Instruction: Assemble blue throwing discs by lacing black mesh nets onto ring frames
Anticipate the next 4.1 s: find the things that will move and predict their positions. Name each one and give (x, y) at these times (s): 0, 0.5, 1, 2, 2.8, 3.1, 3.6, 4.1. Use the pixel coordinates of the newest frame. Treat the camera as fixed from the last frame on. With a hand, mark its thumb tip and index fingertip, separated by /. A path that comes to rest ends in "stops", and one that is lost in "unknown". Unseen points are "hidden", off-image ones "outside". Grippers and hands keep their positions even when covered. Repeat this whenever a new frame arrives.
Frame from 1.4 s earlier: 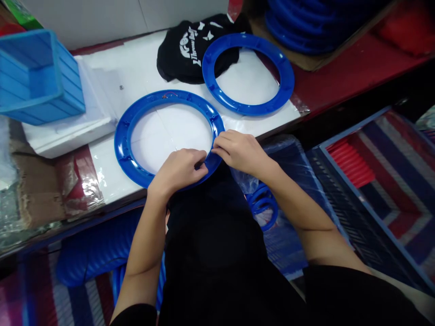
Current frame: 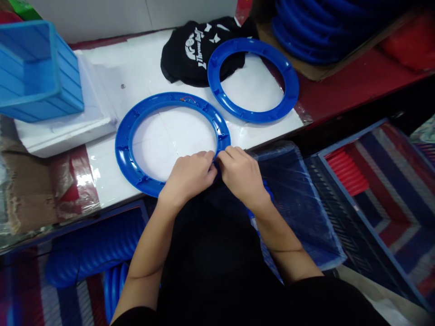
left hand: (210, 167)/(209, 168) (209, 169)/(207, 173) (209, 172)/(208, 172) (202, 175)/(201, 178) (204, 175)/(201, 178) (211, 171)/(208, 174) stops
right hand: (222, 159)/(218, 166) (219, 151)/(218, 156) (220, 158)/(218, 164) (217, 157)/(214, 162) (220, 161)/(220, 163) (220, 162)/(219, 163) (223, 162)/(224, 166) (222, 157)/(221, 162)

